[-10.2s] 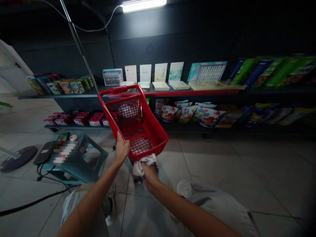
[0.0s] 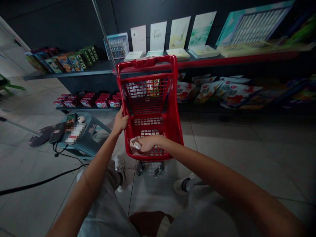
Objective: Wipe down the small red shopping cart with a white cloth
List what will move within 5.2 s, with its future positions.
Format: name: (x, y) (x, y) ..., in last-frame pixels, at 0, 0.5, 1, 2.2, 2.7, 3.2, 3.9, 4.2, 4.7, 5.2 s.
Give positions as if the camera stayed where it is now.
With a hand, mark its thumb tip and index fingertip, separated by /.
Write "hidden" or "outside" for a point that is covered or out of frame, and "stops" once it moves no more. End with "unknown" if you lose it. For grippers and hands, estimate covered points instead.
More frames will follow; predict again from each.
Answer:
small red shopping cart: hidden (150, 112) hidden (150, 115) (157, 118) (164, 113) (177, 109) (174, 109) (173, 107) (172, 104)
white cloth: hidden hidden hidden (153, 150) (151, 154) (170, 117) (150, 129) (190, 105) (220, 86) (195, 112)

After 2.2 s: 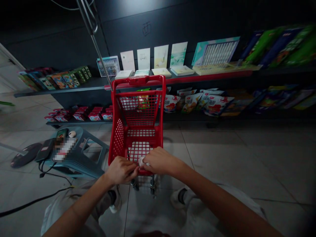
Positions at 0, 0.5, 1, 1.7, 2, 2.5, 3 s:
small red shopping cart: (138, 128) (145, 130) (151, 125) (162, 121) (160, 122) (158, 120) (158, 117)
white cloth: (142, 161) (140, 166) (157, 129) (139, 141) (173, 118) (192, 102) (179, 123)
left hand: (138, 167)/(132, 173) (130, 166)/(124, 172) (122, 146)/(120, 151) (136, 155)/(132, 155) (131, 152)/(128, 153) (133, 145)/(131, 144) (139, 136)/(135, 142)
right hand: (143, 166)/(149, 166) (140, 169)/(145, 168) (157, 127)/(160, 126) (138, 145)/(142, 145) (172, 115)/(173, 116) (192, 110)/(191, 98) (179, 124)/(182, 120)

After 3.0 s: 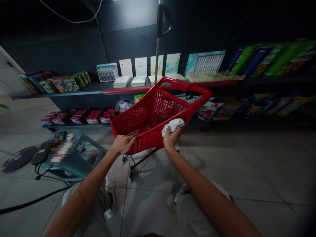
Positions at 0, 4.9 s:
white cloth: (172, 126) (154, 137)
left hand: (135, 138)/(132, 144) (127, 137)/(119, 144)
right hand: (172, 127)/(176, 123) (154, 135)/(154, 129)

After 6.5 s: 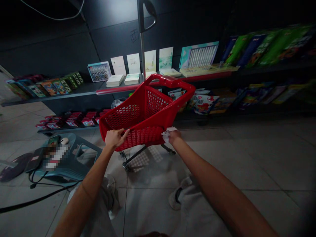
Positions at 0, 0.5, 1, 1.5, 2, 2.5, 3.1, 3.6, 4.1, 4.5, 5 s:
small red shopping cart: (144, 117) (144, 118) (142, 117) (139, 120) (137, 121) (128, 121) (121, 123) (121, 126) (126, 123) (132, 121) (131, 123)
white cloth: hidden hidden (144, 140) (168, 116) (164, 113) (137, 129) (130, 142) (140, 112) (127, 121) (108, 134) (169, 93)
left hand: (129, 131)/(123, 137) (129, 131)/(123, 137) (124, 129)/(119, 135) (119, 128)/(116, 135) (114, 130)/(112, 133) (128, 137)/(123, 124) (134, 149)/(116, 131) (127, 150)/(110, 132) (120, 147)/(103, 128) (117, 144)/(102, 125) (117, 143)/(103, 122)

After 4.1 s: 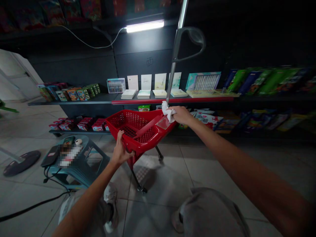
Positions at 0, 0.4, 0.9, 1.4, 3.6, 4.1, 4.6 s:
small red shopping cart: (142, 130) (147, 129) (146, 131) (149, 131) hidden (126, 132) (121, 133)
white cloth: (145, 128) (134, 136) (181, 110) (187, 126) (171, 119) (160, 119) (122, 104)

